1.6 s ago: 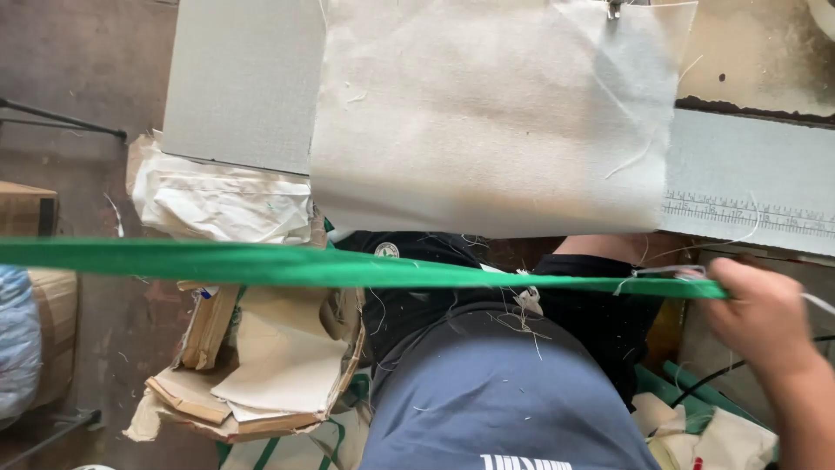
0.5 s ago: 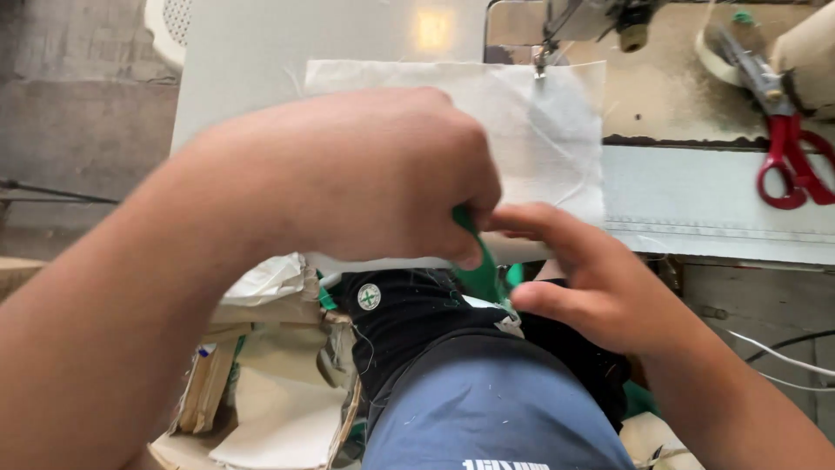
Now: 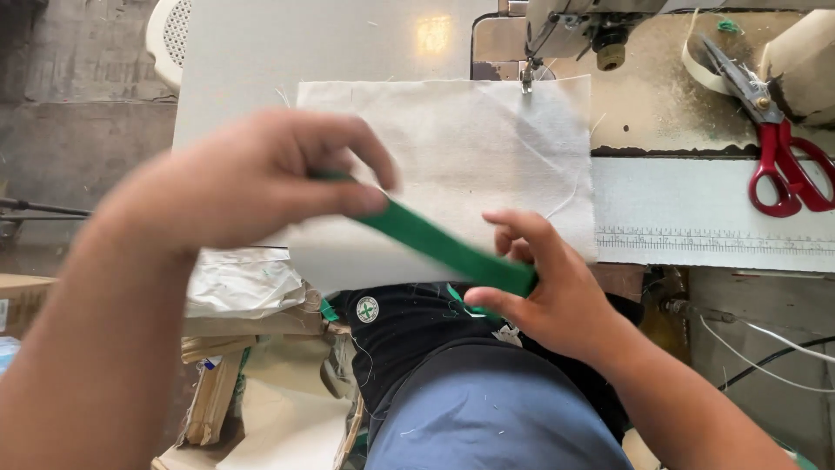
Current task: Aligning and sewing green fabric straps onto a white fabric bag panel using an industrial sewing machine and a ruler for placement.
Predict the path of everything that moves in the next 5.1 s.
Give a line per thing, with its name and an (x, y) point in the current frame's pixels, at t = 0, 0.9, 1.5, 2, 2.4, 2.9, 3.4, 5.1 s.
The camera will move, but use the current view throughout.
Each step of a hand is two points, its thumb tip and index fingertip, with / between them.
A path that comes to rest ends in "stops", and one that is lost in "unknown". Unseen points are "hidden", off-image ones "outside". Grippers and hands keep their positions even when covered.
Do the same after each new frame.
green fabric strap: (437, 244) (505, 216) (503, 213) (522, 180) (513, 166) (516, 169) (520, 169) (514, 184)
white fabric panel: (444, 176) (444, 176) (444, 176) (444, 176) (444, 176) (444, 176) (424, 127) (427, 148)
left hand: (378, 205)/(393, 201) (491, 180)/(500, 195) (484, 135)/(480, 122) (521, 80)/(524, 79) (510, 83)/(512, 82) (516, 86)/(513, 86) (514, 90)/(518, 92) (526, 147)/(515, 97)
right hand: (488, 285)/(482, 242) (509, 264)/(479, 261) (507, 280)/(500, 247) (541, 203)/(529, 202) (536, 207)/(528, 209) (535, 208)/(527, 207) (520, 195)/(522, 185) unknown

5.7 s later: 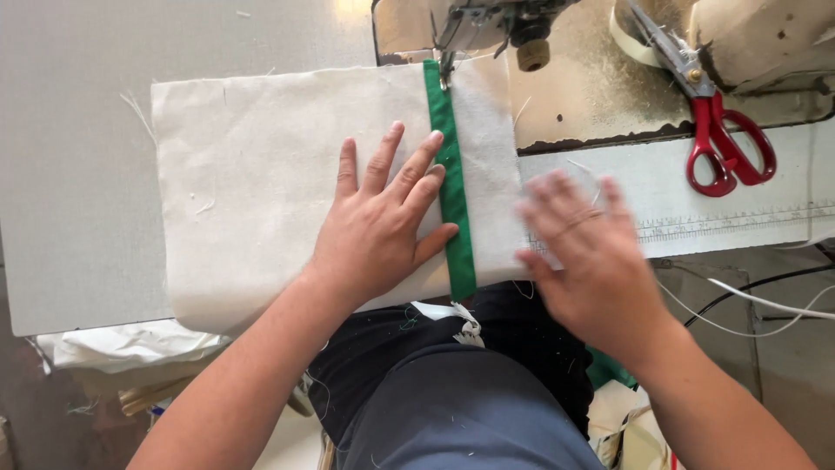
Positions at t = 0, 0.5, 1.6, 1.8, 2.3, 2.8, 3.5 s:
green fabric strap: (454, 202) (450, 192) (445, 186) (444, 178) (441, 185) (446, 185) (444, 155)
white fabric panel: (333, 189) (329, 186) (322, 153) (319, 136) (313, 109) (317, 110) (314, 70)
left hand: (458, 227)/(440, 172) (462, 237)/(445, 163) (457, 237)/(442, 162) (454, 225)/(439, 147) (448, 168)/(432, 92) (456, 220)/(440, 144) (452, 177)/(439, 102)
right hand: (517, 255)/(521, 202) (469, 277)/(460, 227) (465, 270)/(456, 225) (460, 257)/(452, 210) (453, 212)/(448, 161) (475, 274)/(465, 237) (463, 241)/(455, 191)

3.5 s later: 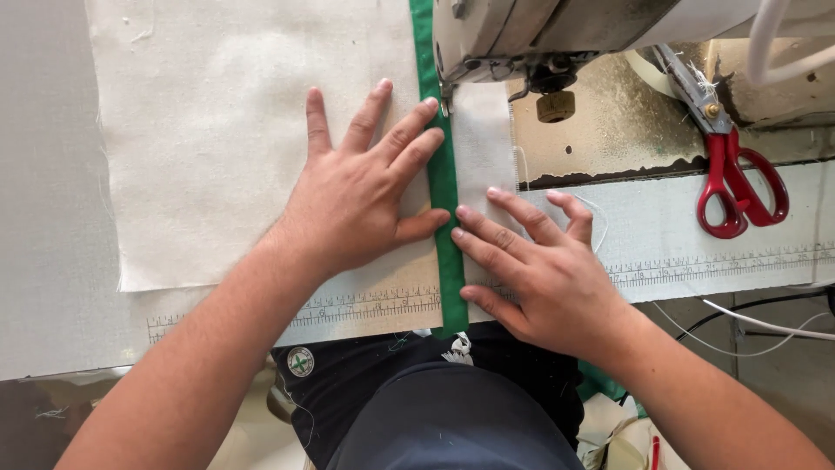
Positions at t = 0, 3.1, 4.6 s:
green fabric strap: (444, 196) (445, 228) (445, 228)
left hand: (451, 217)/(439, 132) (430, 274)/(424, 194) (430, 269)/(433, 204)
right hand: (462, 288)/(455, 234) (793, 290)/(779, 258) (454, 146)/(461, 145)

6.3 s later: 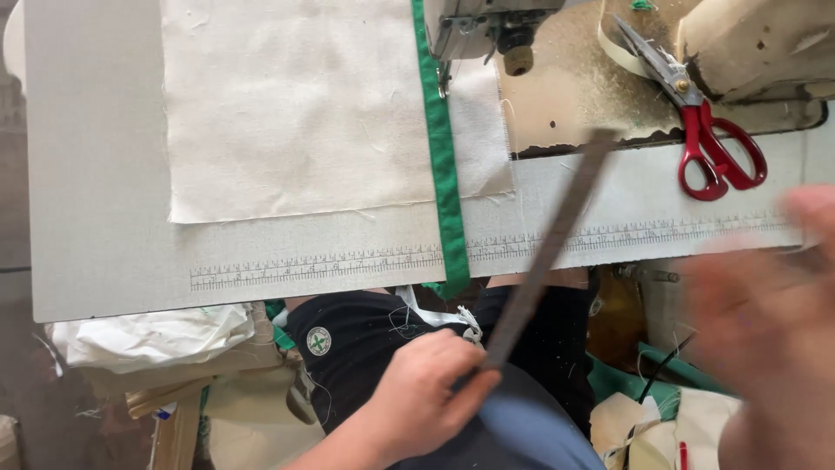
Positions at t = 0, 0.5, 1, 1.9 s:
green fabric strap: (445, 176) (444, 191) (448, 209) (443, 247)
left hand: (495, 374)/(484, 371) (458, 305)/(445, 302) (458, 334)/(463, 337) (297, 458)/(268, 459)
right hand: (695, 257)/(718, 249) outside (782, 281)/(717, 255) (382, 465)/(401, 434)

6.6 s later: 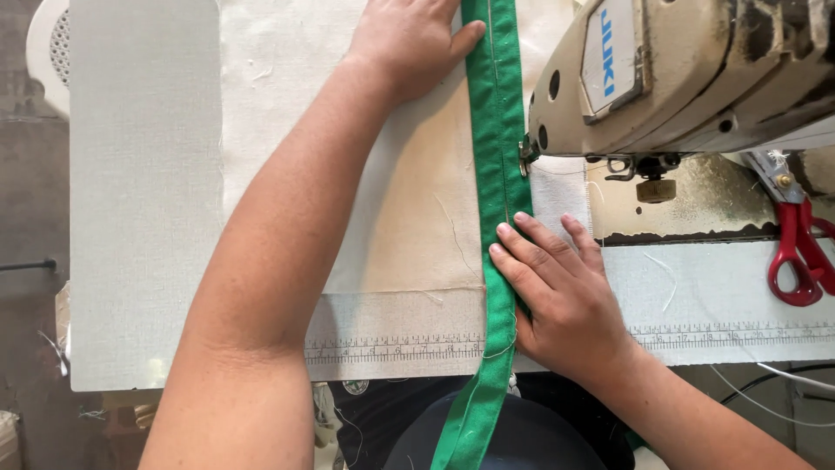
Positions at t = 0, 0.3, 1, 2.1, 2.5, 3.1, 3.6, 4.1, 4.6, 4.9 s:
green fabric strap: (498, 287) (499, 298) (506, 337) (500, 325) stops
thin marking pen: hidden hidden hidden hidden hidden (587, 218) (557, 204) (554, 209) (563, 211) hidden
right hand: (501, 281)/(491, 252) (498, 280)/(491, 252) (537, 357)/(503, 308) outside unknown

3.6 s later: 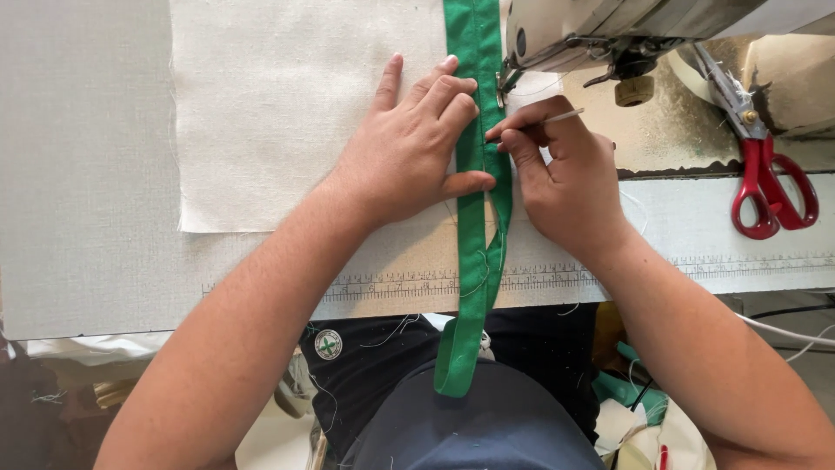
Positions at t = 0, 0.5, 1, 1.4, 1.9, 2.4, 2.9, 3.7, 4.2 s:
green fabric strap: (475, 261) (475, 263) (476, 262) (479, 258) (479, 255) (456, 313) (503, 240) (513, 241) (505, 214)
white fabric panel: (346, 78) (346, 78) (346, 78) (346, 78) (346, 78) (346, 78) (346, 78) (346, 78) (372, 61)
left hand: (495, 183)/(466, 114) (494, 184)/(465, 114) (497, 182)/(468, 113) (498, 168)/(492, 94) (498, 170)/(440, 101) (449, 191)/(427, 204) (555, 332)/(503, 286) (507, 140)/(503, 115) (511, 180)/(494, 122)
right hand: (507, 129)/(509, 132) (504, 131)/(503, 134) (522, 135)/(517, 138) outside outside outside (460, 363)/(455, 319) (525, 234)/(515, 225) (528, 252)/(515, 224)

